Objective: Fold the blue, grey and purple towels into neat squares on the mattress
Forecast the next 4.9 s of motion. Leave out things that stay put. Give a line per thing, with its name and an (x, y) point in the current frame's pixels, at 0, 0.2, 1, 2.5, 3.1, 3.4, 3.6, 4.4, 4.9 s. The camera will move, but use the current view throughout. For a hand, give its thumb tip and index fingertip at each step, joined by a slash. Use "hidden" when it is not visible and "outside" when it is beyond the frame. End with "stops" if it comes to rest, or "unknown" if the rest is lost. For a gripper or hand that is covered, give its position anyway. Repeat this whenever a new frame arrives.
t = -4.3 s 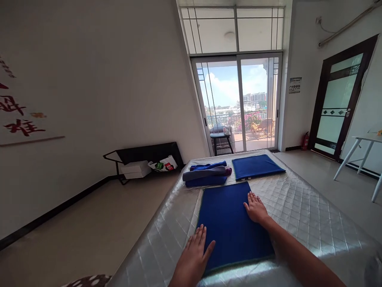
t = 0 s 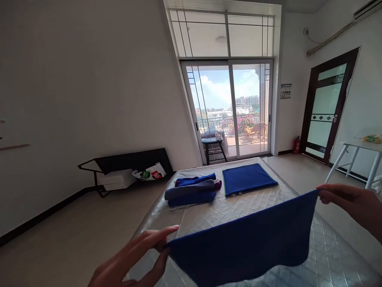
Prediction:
blue towel with green trim: (248, 246) (253, 240) (243, 151) (253, 179) (247, 170) (247, 179) stops
right hand: (319, 193)/(316, 189) (329, 192)/(327, 189) (270, 144)/(270, 144) (277, 142)/(276, 143) (271, 162)/(270, 163) (275, 182)/(272, 183) (276, 181)/(272, 183) (263, 185)/(261, 181) (270, 183)/(267, 182)

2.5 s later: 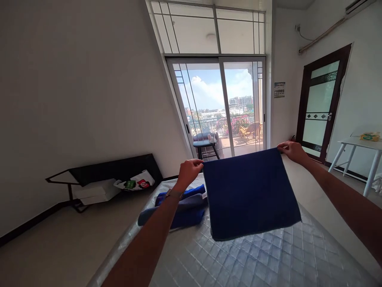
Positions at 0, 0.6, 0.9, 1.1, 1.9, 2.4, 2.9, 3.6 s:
blue towel with green trim: (249, 194) (241, 177) (243, 187) (242, 187) (241, 188) (241, 187) (239, 166) (235, 163)
left hand: (202, 162)/(204, 162) (211, 187)/(215, 187) (215, 210)/(220, 209) (214, 209)/(219, 208) (218, 206)/(220, 204) (218, 207)/(219, 208) (204, 154)/(205, 155) (200, 149)/(201, 149)
right hand: (277, 146)/(276, 147) (270, 168)/(268, 170) (276, 191)/(272, 193) (276, 191)/(272, 192) (262, 195)/(259, 190) (270, 193)/(266, 192) (268, 146)/(266, 146) (259, 138)/(260, 142)

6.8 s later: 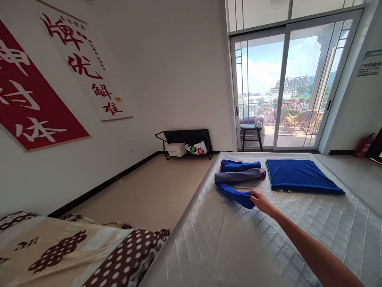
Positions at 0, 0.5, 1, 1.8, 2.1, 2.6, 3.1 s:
blue towel: (236, 195) (236, 206) (241, 217) (265, 224) (272, 229) (290, 249) (320, 285)
right hand: (250, 197)/(245, 195) (250, 191)/(244, 196) (233, 180)/(230, 175) (290, 223)/(280, 214) (274, 234)/(271, 229) (273, 259)/(273, 244) (316, 283)/(305, 265)

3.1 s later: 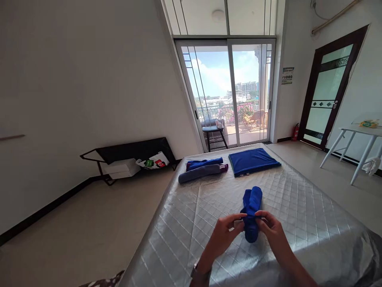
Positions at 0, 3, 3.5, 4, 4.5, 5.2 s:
blue towel: (252, 212) (230, 172) (233, 208) (236, 210) stops
left hand: (246, 222)/(247, 216) (138, 198)/(141, 196) unknown
right hand: (256, 217)/(253, 213) (304, 161)/(301, 161) (302, 205)/(297, 209) (279, 188)/(273, 188) (263, 183)/(262, 177) (255, 180)/(256, 175)

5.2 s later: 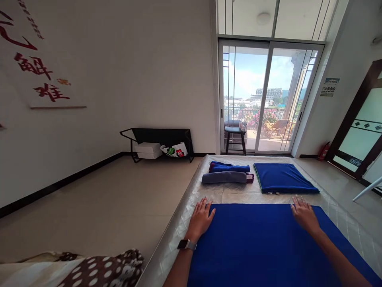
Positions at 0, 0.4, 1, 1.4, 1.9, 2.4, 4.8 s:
left hand: (213, 208)/(212, 200) (217, 216)/(216, 205) (215, 215)/(215, 204) (217, 215)/(216, 204) (217, 217)/(216, 205) (214, 219)/(215, 206) (215, 238)/(215, 223)
right hand: (290, 205)/(289, 197) (234, 218)/(233, 207) (312, 212)/(311, 205) (282, 209)/(280, 200) (237, 218)/(237, 205) (236, 218)/(236, 205) (281, 222)/(280, 213)

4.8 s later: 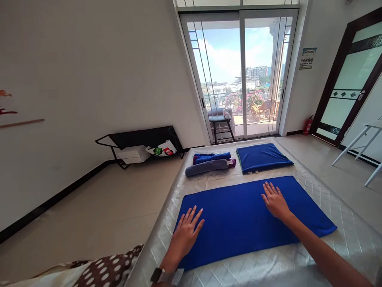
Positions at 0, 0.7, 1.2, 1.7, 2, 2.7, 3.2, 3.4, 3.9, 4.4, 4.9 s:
left hand: (201, 220)/(201, 208) (200, 242)/(196, 225) (192, 246)/(188, 230) (203, 201)/(201, 192) (203, 204)/(200, 194) (199, 201)/(197, 192) stops
right hand: (258, 195)/(258, 188) (283, 209)/(284, 198) (298, 208)/(300, 197) (226, 199)/(228, 189) (266, 185)/(268, 178) (224, 197)/(224, 187) (280, 183)/(281, 176) (287, 182)/(289, 176) (240, 190)/(240, 181) (258, 187)/(260, 180) (282, 179)/(285, 175)

